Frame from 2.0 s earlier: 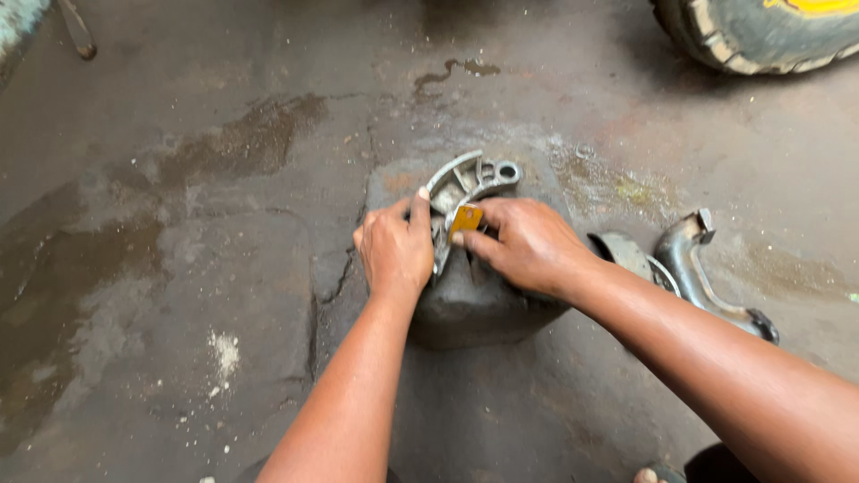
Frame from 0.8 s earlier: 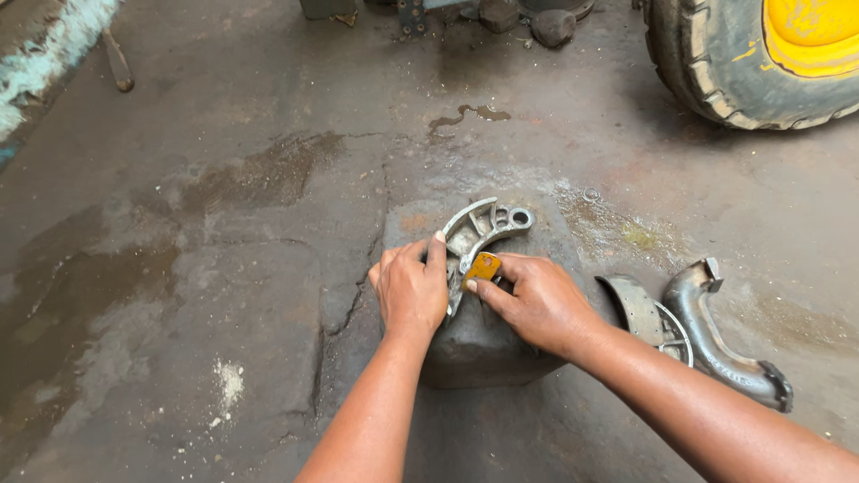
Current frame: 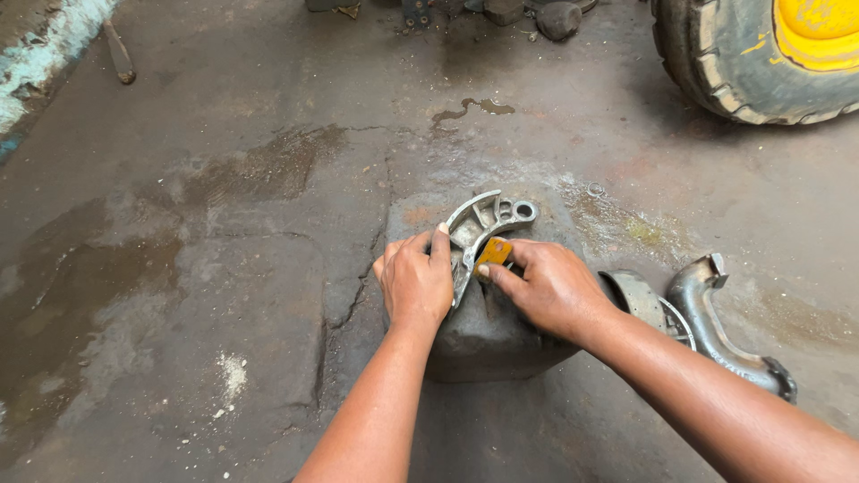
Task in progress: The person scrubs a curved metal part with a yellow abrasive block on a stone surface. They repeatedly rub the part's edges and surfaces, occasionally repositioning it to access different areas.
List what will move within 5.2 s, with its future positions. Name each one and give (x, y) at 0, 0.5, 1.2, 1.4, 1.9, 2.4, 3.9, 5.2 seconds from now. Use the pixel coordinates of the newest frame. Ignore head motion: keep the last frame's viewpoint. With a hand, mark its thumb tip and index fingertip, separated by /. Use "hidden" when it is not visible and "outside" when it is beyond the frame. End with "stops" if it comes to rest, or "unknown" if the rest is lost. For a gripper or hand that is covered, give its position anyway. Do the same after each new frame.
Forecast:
flat yellow abrasive block: (494, 254) (476, 252) (469, 233) (470, 234) (480, 241) (477, 240) (477, 233) (467, 238)
right hand: (487, 274)/(506, 275) (475, 267)/(484, 260) (462, 258)/(480, 249) (464, 258)/(484, 250) (465, 252)/(476, 263) (466, 257)/(487, 259) (467, 250)/(488, 249) (459, 260)/(484, 257)

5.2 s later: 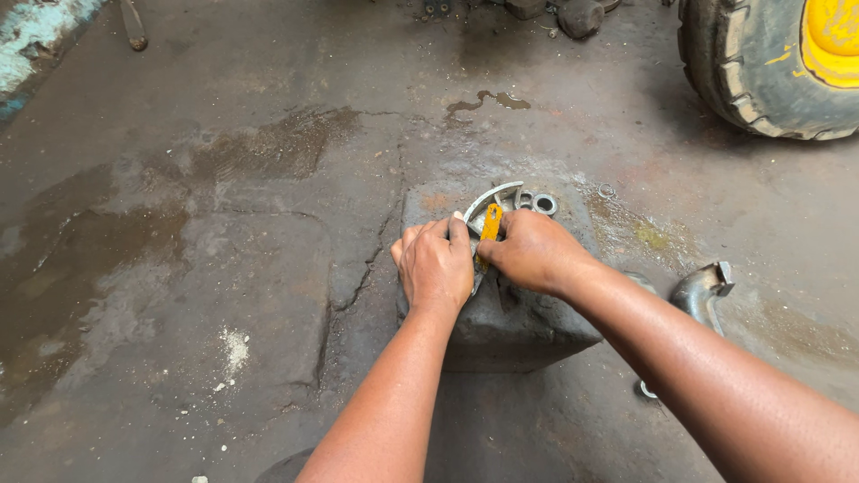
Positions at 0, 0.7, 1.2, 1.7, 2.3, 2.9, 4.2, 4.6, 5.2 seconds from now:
curved metal brake shoe: (478, 220) (481, 219) (482, 220) (481, 222) (489, 224) (486, 215) (490, 230) (494, 230) (517, 245)
flat yellow abrasive block: (491, 228) (494, 226) (500, 221) (493, 235) (513, 244) (486, 226) (537, 210) (535, 220) (577, 190)
left hand: (458, 218)/(456, 229) (457, 217)/(457, 230) (459, 218)/(456, 230) (459, 219)/(456, 230) (461, 221)/(457, 231) (460, 224)/(459, 235) (476, 233)/(462, 237) (495, 238)/(476, 243) (517, 279)/(501, 248)
right hand: (482, 249)/(506, 248) (484, 244)/(502, 248) (489, 237)/(508, 241) (485, 253)/(496, 261) (501, 265)/(523, 266) (486, 237)/(489, 219) (530, 226)/(536, 216) (529, 220)/(516, 229) (569, 194)/(569, 208)

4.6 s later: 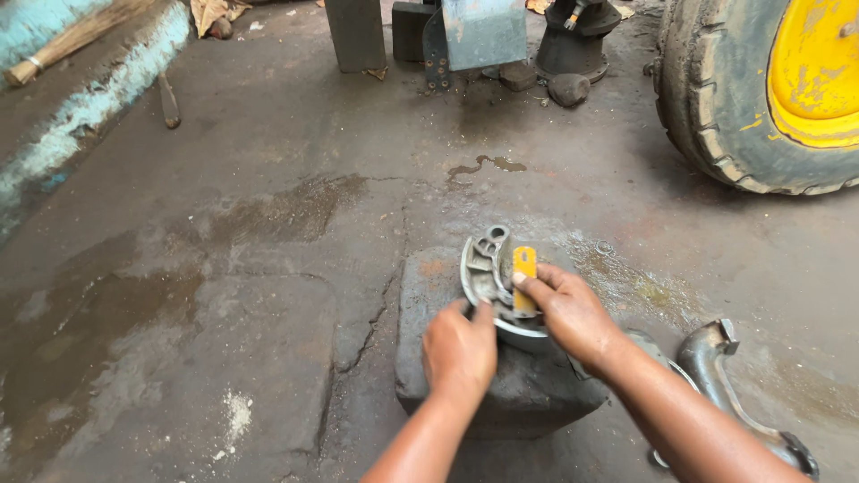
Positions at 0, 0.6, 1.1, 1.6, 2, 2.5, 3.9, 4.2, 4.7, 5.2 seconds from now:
curved metal brake shoe: (486, 288) (508, 302) (512, 335) (527, 333) (526, 337) (512, 309) (516, 288) (492, 289) (508, 288) (508, 284)
flat yellow abrasive block: (525, 278) (561, 250) (555, 259) (549, 279) (540, 297) (569, 289) (560, 242) (559, 258) (542, 256) (542, 255)
left hand: (487, 297)/(470, 301) (510, 335)/(493, 305) (524, 368)/(489, 324) (505, 344)/(501, 313) (504, 350)/(493, 328) (500, 340)/(491, 336) (535, 303)/(515, 259) (505, 306)/(480, 254) (519, 309)/(508, 253) (521, 306)/(507, 250)
right hand: (519, 278)/(508, 286) (553, 254)/(555, 266) (548, 262)/(555, 260) (546, 289)/(563, 268) (537, 304)/(546, 285) (565, 294)/(573, 287) (568, 236)/(551, 237) (552, 261)/(556, 267) (530, 265)/(550, 266) (537, 258)/(557, 270)

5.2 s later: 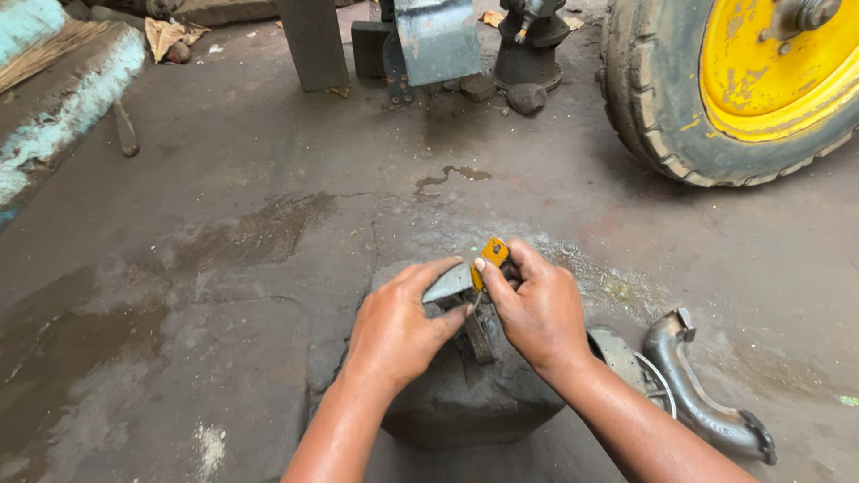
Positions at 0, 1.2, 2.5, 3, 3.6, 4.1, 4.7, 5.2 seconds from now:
curved metal brake shoe: (456, 291) (454, 293) (461, 306) (417, 259) (452, 303) (462, 311) (468, 299) (467, 297)
flat yellow abrasive block: (489, 260) (490, 264) (546, 225) (574, 218) (511, 271) (496, 295) (505, 291) (498, 300)
left hand: (469, 311)/(454, 258) (464, 313)/(454, 261) (459, 336)/(469, 268) (404, 273)/(380, 241) (425, 311)/(384, 303) (446, 341)/(423, 312) (453, 335)/(433, 312) (458, 335)/(437, 313)
right hand: (483, 263)/(504, 274) (485, 268)/(496, 265) (543, 225)/(540, 229) (569, 213)/(565, 217) (505, 272)/(509, 271) (491, 299)/(504, 293) (497, 297)/(510, 288) (491, 308)/(504, 301)

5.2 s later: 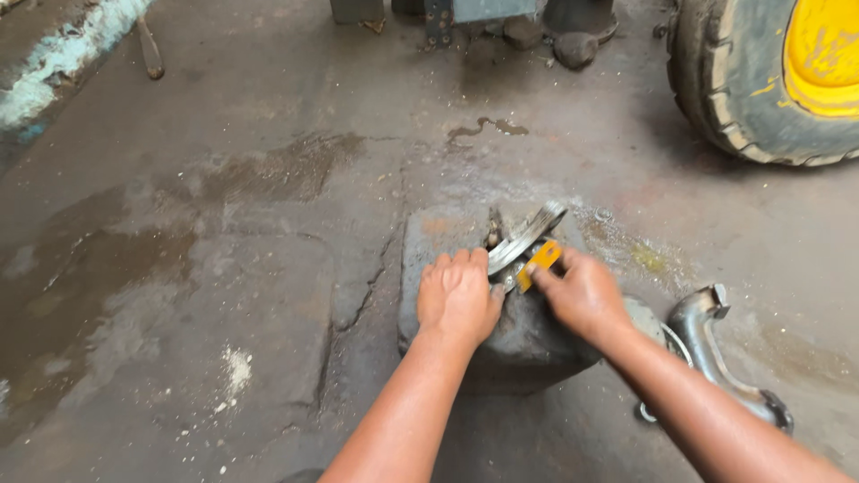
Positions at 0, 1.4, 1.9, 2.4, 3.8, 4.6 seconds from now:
flat yellow abrasive block: (540, 263) (548, 258) (534, 272) (522, 266) (524, 259) (531, 254)
left hand: (498, 294)/(477, 270) (494, 282)/(475, 272) stops
right hand: (533, 270)/(545, 265) (541, 261)/(550, 265) (530, 278)/(537, 275) (519, 280)/(527, 269) (518, 271)/(526, 260) (526, 265)/(536, 258)

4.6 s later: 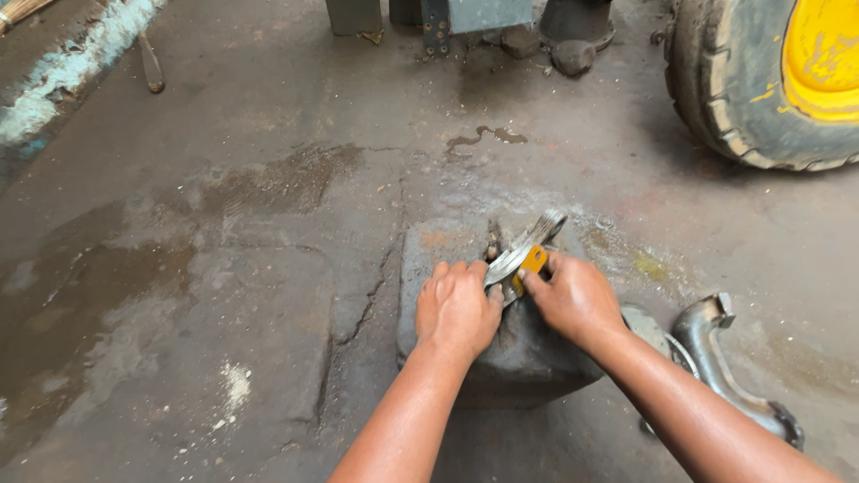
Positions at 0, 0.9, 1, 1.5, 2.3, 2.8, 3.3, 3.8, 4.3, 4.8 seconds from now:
flat yellow abrasive block: (532, 266) (539, 268) (536, 263) (539, 271) (544, 274) (544, 279) (541, 286) (532, 298) (532, 297) (522, 313)
right hand: (526, 277)/(537, 270) (528, 272)/(545, 277) (528, 270)/(543, 270) (528, 277)/(546, 282) (537, 283)/(548, 280) (538, 288)/(547, 280) (531, 289)/(532, 293) (525, 303)/(525, 303) (523, 302)/(524, 306) (518, 320)/(517, 328)

